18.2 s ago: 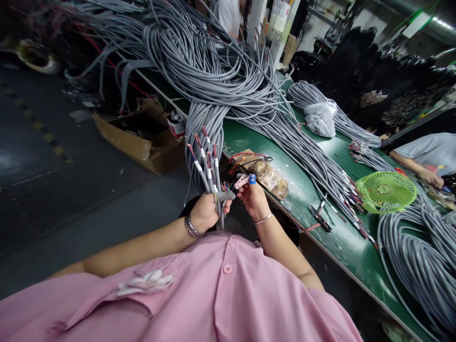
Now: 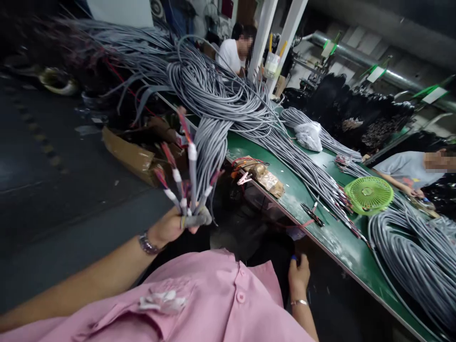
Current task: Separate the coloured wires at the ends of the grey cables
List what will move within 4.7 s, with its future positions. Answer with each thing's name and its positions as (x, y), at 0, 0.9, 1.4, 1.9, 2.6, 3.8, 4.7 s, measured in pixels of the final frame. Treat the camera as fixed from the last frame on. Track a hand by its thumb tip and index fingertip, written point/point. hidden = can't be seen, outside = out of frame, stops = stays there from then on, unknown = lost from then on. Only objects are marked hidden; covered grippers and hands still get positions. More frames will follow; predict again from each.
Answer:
bunch of grey cables with coloured wire ends: hidden (165, 200) (145, 194) (144, 192) (156, 188) (218, 198) (210, 186)
right hand: (294, 258)/(296, 252) (227, 214)/(225, 207) (204, 235)/(205, 220) (205, 233)/(202, 223) (231, 222)/(225, 219) (232, 201)/(234, 203) (233, 195)/(235, 199)

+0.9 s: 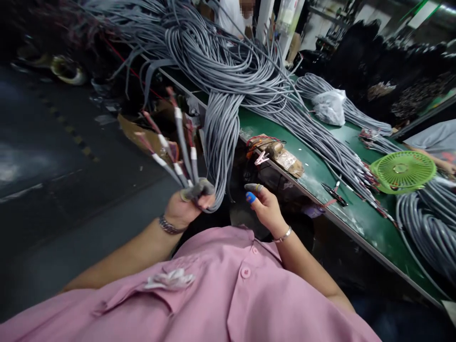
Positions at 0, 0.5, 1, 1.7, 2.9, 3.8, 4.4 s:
bunch of grey cables with coloured wire ends: (187, 181) (167, 175) (166, 172) (176, 169) (237, 179) (228, 166) (226, 163)
left hand: (204, 187)/(211, 193) (186, 179)/(190, 187) (189, 175)/(196, 181) (200, 173)/(208, 173) (254, 190)/(248, 199) (247, 176)/(243, 181) (244, 173)/(238, 179)
right hand: (247, 195)/(245, 187) (226, 214)/(226, 200) (227, 212)/(223, 203) (251, 202)/(244, 199) (252, 182)/(253, 183) (252, 175)/(253, 179) (255, 176)/(253, 180)

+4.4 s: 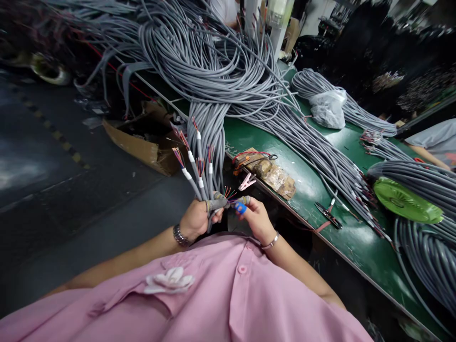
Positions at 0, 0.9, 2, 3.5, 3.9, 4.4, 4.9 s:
bunch of grey cables with coloured wire ends: (204, 192) (221, 184) (217, 186) (212, 189) (211, 188) (214, 188) (215, 187)
left hand: (226, 201)/(220, 209) (233, 198)/(231, 201) (233, 201)/(230, 203) (230, 199)/(228, 204) (231, 199)/(228, 202) (233, 200)/(230, 202) (235, 199)/(232, 202)
right hand: (238, 205)/(237, 206) (257, 176)/(242, 178) (254, 178)/(244, 181) (252, 180)/(246, 184) (256, 178)/(245, 183) stops

